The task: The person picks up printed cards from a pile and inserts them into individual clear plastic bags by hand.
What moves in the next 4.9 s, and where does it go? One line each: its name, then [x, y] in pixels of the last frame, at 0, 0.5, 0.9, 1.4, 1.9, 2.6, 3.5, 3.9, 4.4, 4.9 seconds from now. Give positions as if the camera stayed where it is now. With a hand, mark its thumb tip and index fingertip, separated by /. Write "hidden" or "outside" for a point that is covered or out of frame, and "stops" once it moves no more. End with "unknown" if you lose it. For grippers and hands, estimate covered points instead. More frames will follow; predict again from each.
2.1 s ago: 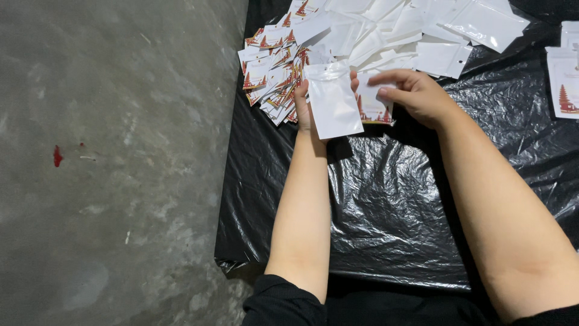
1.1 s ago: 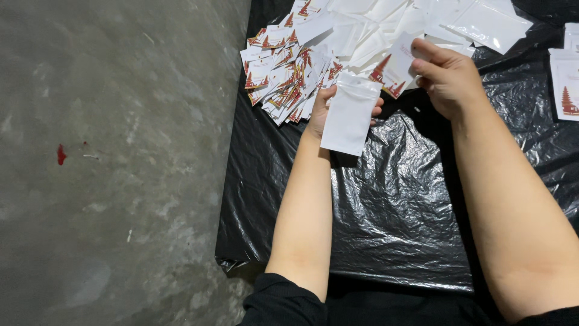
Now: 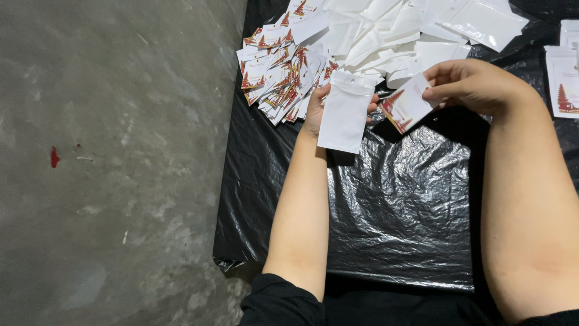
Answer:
small clear zip bag with white back: [346, 112] [355, 114] [354, 116] [354, 123] [352, 122] [358, 123] [365, 129] [364, 132] [363, 124] [361, 123]
card with red temple print: [409, 103] [420, 64] [414, 80] [412, 70] [405, 86] [413, 100] [413, 110] [409, 109] [381, 81] [378, 81]
left hand: [330, 85]/[372, 87] [343, 82]/[381, 87] [342, 86]/[382, 89] [351, 89]/[386, 103] [352, 88]/[386, 106] [367, 93]/[392, 116] [382, 99]/[396, 120] [379, 100]/[401, 123] [349, 92]/[390, 97] [347, 90]/[386, 94]
right hand: [428, 95]/[422, 86] [433, 80]/[435, 50] [425, 82]/[424, 61] [421, 74]/[419, 61] [415, 87]/[409, 73] [422, 97]/[413, 83] [423, 103]/[412, 96] [417, 99]/[406, 92] [413, 63]/[403, 51] [405, 69]/[395, 56]

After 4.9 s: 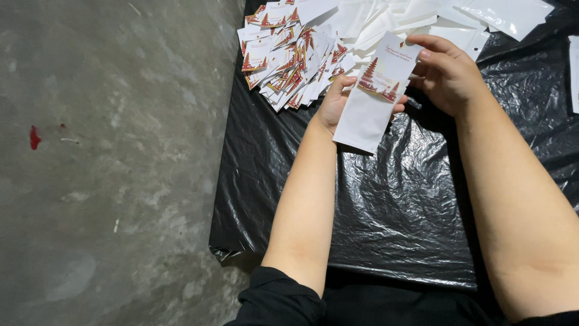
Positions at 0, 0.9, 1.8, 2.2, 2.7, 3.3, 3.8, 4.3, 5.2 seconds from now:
small clear zip bag with white back: [367, 112] [368, 107] [366, 107] [367, 107] [369, 106] [380, 93] stops
card with red temple print: [388, 68] [373, 95] [365, 112] [364, 117] [366, 116] [382, 103] stops
left hand: [355, 77]/[396, 82] [357, 75]/[396, 80] [357, 75]/[384, 78] [358, 76]/[384, 81] [361, 68]/[388, 82] [376, 69]/[377, 64] [379, 66]/[383, 67] [377, 64]/[374, 80] [355, 61]/[375, 65]
right hand: [419, 56]/[409, 41] [401, 78]/[392, 65] [384, 95]/[383, 85] [384, 96]/[380, 93] [382, 95]/[379, 90] [382, 68]/[388, 56] [384, 63]/[392, 67] [387, 62]/[401, 74] [397, 55]/[394, 66]

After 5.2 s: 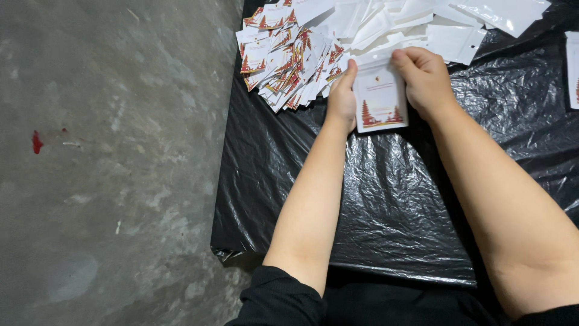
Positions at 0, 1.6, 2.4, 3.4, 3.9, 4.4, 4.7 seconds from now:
small clear zip bag with white back: [379, 92] hidden outside stops
card with red temple print: [380, 100] hidden outside stops
small clear zip bag with white back: hidden [415, 57] [422, 58] [376, 100] [370, 102] [381, 114] [374, 118]
left hand: [351, 62]/[372, 66] [322, 71]/[314, 60] [323, 73]/[322, 63] [372, 79]/[370, 56] [339, 64]/[368, 56] [367, 69]/[391, 65] [365, 67]/[392, 76]

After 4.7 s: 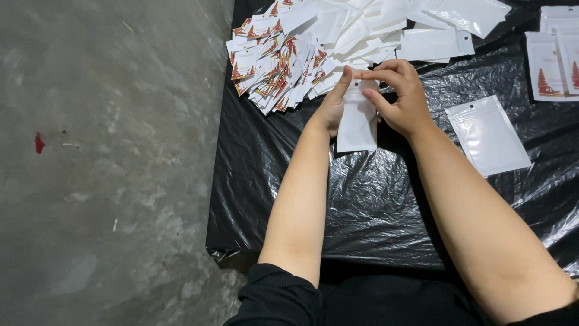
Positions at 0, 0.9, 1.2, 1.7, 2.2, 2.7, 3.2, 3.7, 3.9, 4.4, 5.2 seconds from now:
small clear zip bag with white back: [358, 115] [269, 85] [282, 120] [279, 137] [279, 138] [284, 139] [291, 141] [296, 134] [300, 137] stops
card with red temple print: hidden hidden hidden hidden hidden [318, 85] [316, 81] [331, 73] [335, 72] [351, 72] [332, 81]
left hand: [347, 67]/[373, 75] [225, 62]/[248, 52] [266, 77]/[286, 88] [269, 97]/[287, 110] [258, 94]/[283, 107] [264, 97]/[288, 109] [265, 108]/[294, 103] [274, 97]/[311, 102] [277, 100]/[312, 103] [286, 105]/[323, 105] [294, 104]/[324, 109]
right hand: [366, 89]/[364, 77] [350, 101]/[346, 92] [329, 114]/[325, 103] [307, 135]/[314, 115] [300, 127]/[306, 107] [334, 93]/[337, 92] [327, 94]/[336, 95] [339, 82]/[352, 72] [344, 80]/[354, 70] [365, 68]/[368, 60] [342, 81]/[341, 70]

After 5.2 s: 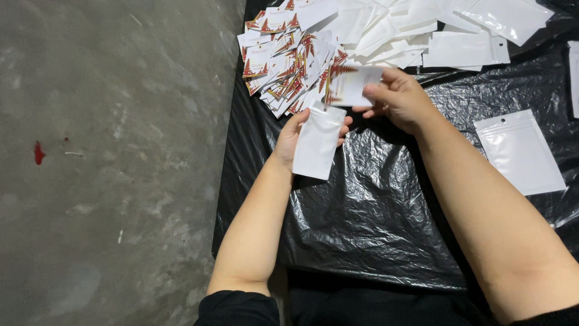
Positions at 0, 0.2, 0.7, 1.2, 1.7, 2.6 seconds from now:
small clear zip bag with white back: [318, 141] [315, 148] [328, 152] [326, 155] [328, 156] [337, 158]
card with red temple print: [354, 86] [349, 103] [362, 111] [369, 115] [377, 121] [378, 129]
left hand: [311, 109]/[342, 115] [311, 111]/[344, 120] [327, 116]/[359, 124] [328, 117]/[362, 129] [330, 116]/[366, 133] [342, 120]/[371, 142]
right hand: [365, 87]/[365, 75] [363, 101]/[357, 88] [375, 107]/[362, 92] [375, 108]/[368, 107] [381, 115]/[369, 110] [378, 122]/[367, 118]

